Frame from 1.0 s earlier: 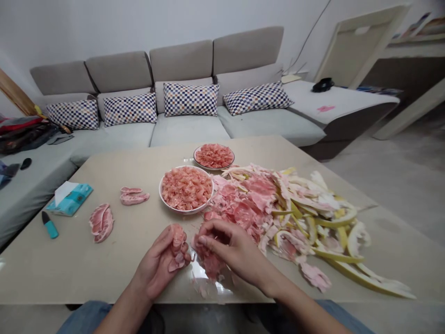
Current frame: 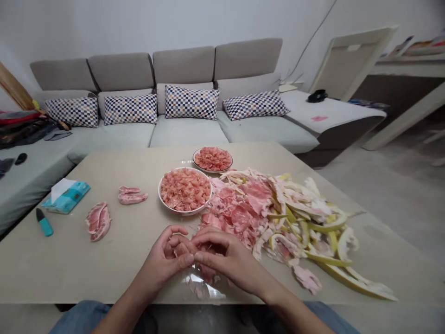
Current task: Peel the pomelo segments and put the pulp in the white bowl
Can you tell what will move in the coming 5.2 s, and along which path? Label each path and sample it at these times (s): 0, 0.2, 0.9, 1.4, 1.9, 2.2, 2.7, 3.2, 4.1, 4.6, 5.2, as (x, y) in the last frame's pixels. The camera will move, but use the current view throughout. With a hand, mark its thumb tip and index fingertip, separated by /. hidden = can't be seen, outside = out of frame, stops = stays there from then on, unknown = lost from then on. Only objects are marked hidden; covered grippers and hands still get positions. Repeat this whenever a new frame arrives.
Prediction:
pink pomelo segment with membrane: (182, 250) (183, 250) (180, 249) (180, 247) (179, 249) (171, 253) stops
chunk of pink pomelo pulp: hidden hidden hidden hidden (198, 243) (207, 221) (195, 240) (194, 243) (196, 243) (201, 236) (195, 241)
left hand: (194, 255)/(187, 235) (193, 255)/(190, 238) (194, 254)/(189, 245) (192, 252)/(188, 243) (191, 250)/(189, 244) (184, 245)/(183, 244) (191, 248)/(193, 249) (189, 247)/(192, 248) (191, 249)/(189, 253) (191, 247)/(188, 255) (191, 249)/(193, 250)
right hand: (193, 256)/(189, 248) (193, 255)/(188, 247) (195, 246)/(193, 245) (192, 250)/(196, 250) (192, 243)/(197, 252) (208, 222)/(213, 235) (196, 232)/(198, 242) (190, 236)/(192, 241) (194, 237)/(195, 255) (202, 230)/(202, 240) (191, 234)/(191, 240)

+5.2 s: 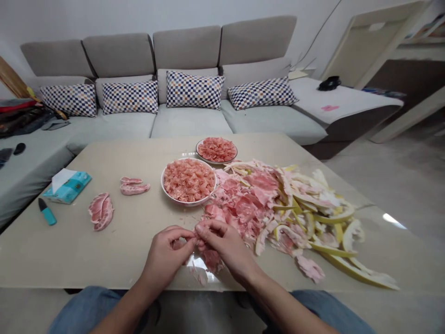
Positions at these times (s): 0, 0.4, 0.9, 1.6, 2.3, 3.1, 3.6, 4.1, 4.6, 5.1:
pink pomelo segment with membrane: (179, 244) (178, 244) (175, 244) (165, 232) (185, 232) (184, 236) (187, 238) (187, 237) (186, 232) (185, 229)
chunk of pink pomelo pulp: (200, 232) (200, 232) (204, 228) (180, 165) hidden hidden hidden hidden hidden hidden
left hand: (196, 239)/(198, 240) (193, 240)/(197, 244) (193, 234)/(188, 248) (170, 215)/(172, 213) (189, 232)/(188, 216) (186, 225)/(187, 231) (188, 229)/(191, 222) (192, 236)/(190, 229) (185, 226)/(187, 217) (191, 231)/(185, 216)
right hand: (197, 226)/(196, 231) (196, 227)/(196, 235) (202, 222)/(202, 233) (179, 166)/(175, 166) (190, 235)/(188, 232) (199, 230)/(195, 227) (203, 233)/(198, 235) (200, 231)/(202, 242) (210, 227)/(205, 229) (206, 232)/(197, 228)

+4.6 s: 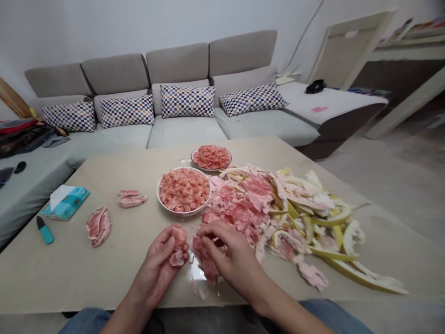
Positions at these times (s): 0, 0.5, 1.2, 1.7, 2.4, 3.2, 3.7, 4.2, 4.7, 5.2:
pink pomelo segment with membrane: (179, 245) (178, 242) (180, 246) (178, 251) (176, 251) (176, 252) (173, 261) (172, 254) (171, 259) (163, 229)
chunk of pink pomelo pulp: hidden hidden hidden hidden hidden (191, 238) (193, 234) (192, 244) (189, 238) (197, 223)
left hand: (178, 238)/(180, 229) (184, 244)/(179, 228) (191, 249)/(184, 234) (194, 255)/(187, 242) (192, 252)/(186, 240) (183, 248)/(179, 236) (181, 241)/(182, 238) (188, 244)/(186, 242) (183, 240)/(183, 239) (177, 209)/(176, 208)
right hand: (203, 238)/(198, 240) (198, 244)/(190, 240) (199, 246)/(194, 247) (192, 247)/(189, 244) (189, 245)/(190, 243) (196, 234)/(189, 231) (198, 232)/(189, 226) (186, 248)/(189, 238) (190, 241)/(188, 239) (200, 225)/(196, 223)

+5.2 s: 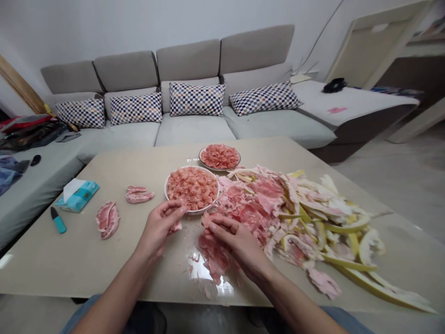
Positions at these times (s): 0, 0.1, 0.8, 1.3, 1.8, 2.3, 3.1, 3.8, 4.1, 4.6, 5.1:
pink pomelo segment with membrane: (172, 225) (173, 208) (188, 239) (187, 241) (185, 240) (175, 233) (187, 239) (187, 241) (187, 238) (185, 235) (184, 236)
chunk of pink pomelo pulp: (207, 222) (208, 220) (207, 230) (211, 225) (210, 226) (190, 191) hidden hidden hidden hidden hidden
left hand: (187, 206)/(185, 206) (188, 196)/(186, 193) (205, 228)/(204, 228) (201, 224)/(200, 226) (198, 223)/(200, 230) (184, 211)/(187, 217) (203, 231)/(198, 229) (199, 226)/(197, 231) (200, 232)/(198, 228) stops
right hand: (209, 224)/(205, 222) (210, 224)/(207, 221) (205, 230)/(202, 229) (215, 223)/(209, 223) (212, 222)/(207, 225) (191, 194)/(188, 186) (211, 229)/(209, 234) (204, 234)/(200, 228) (205, 230)/(201, 231) (205, 231)/(198, 226) (205, 225)/(204, 234)

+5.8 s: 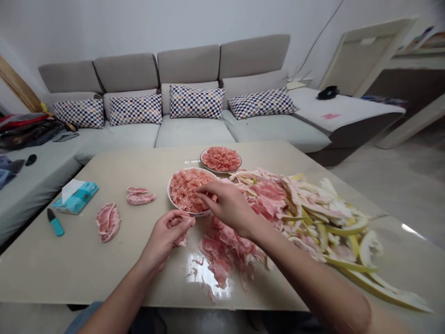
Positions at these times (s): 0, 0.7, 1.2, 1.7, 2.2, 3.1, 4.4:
pink pomelo segment with membrane: (179, 232) (194, 238) (191, 240) (192, 239) (192, 243) (189, 239) (182, 238)
left hand: (193, 218)/(191, 219) (208, 238)/(205, 229) (204, 239)/(205, 231) (205, 236)/(203, 231) (203, 239)/(207, 233) (206, 234)/(203, 231) (200, 229)/(196, 226)
right hand: (199, 198)/(194, 195) (214, 235)/(207, 230) (212, 234)/(207, 234) (211, 233)/(207, 235) (211, 237)/(207, 238) (219, 225)/(213, 229) (225, 221)/(220, 228)

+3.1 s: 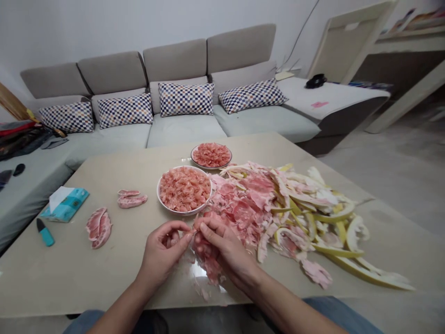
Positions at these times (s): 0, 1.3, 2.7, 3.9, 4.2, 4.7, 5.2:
pink pomelo segment with membrane: (174, 239) (167, 239) (165, 247) (175, 263) (174, 268) stops
left hand: (191, 234)/(189, 231) (184, 229)/(182, 226) (182, 238)/(183, 233) (184, 243)/(186, 232) (180, 231)/(195, 243) (187, 245)/(189, 245) (191, 252)/(191, 248)
right hand: (200, 224)/(197, 228) (206, 219)/(204, 227) (192, 237)/(191, 237) (197, 238)/(197, 245) (197, 244)/(192, 250) (200, 243)/(195, 248) (204, 232)/(202, 237)

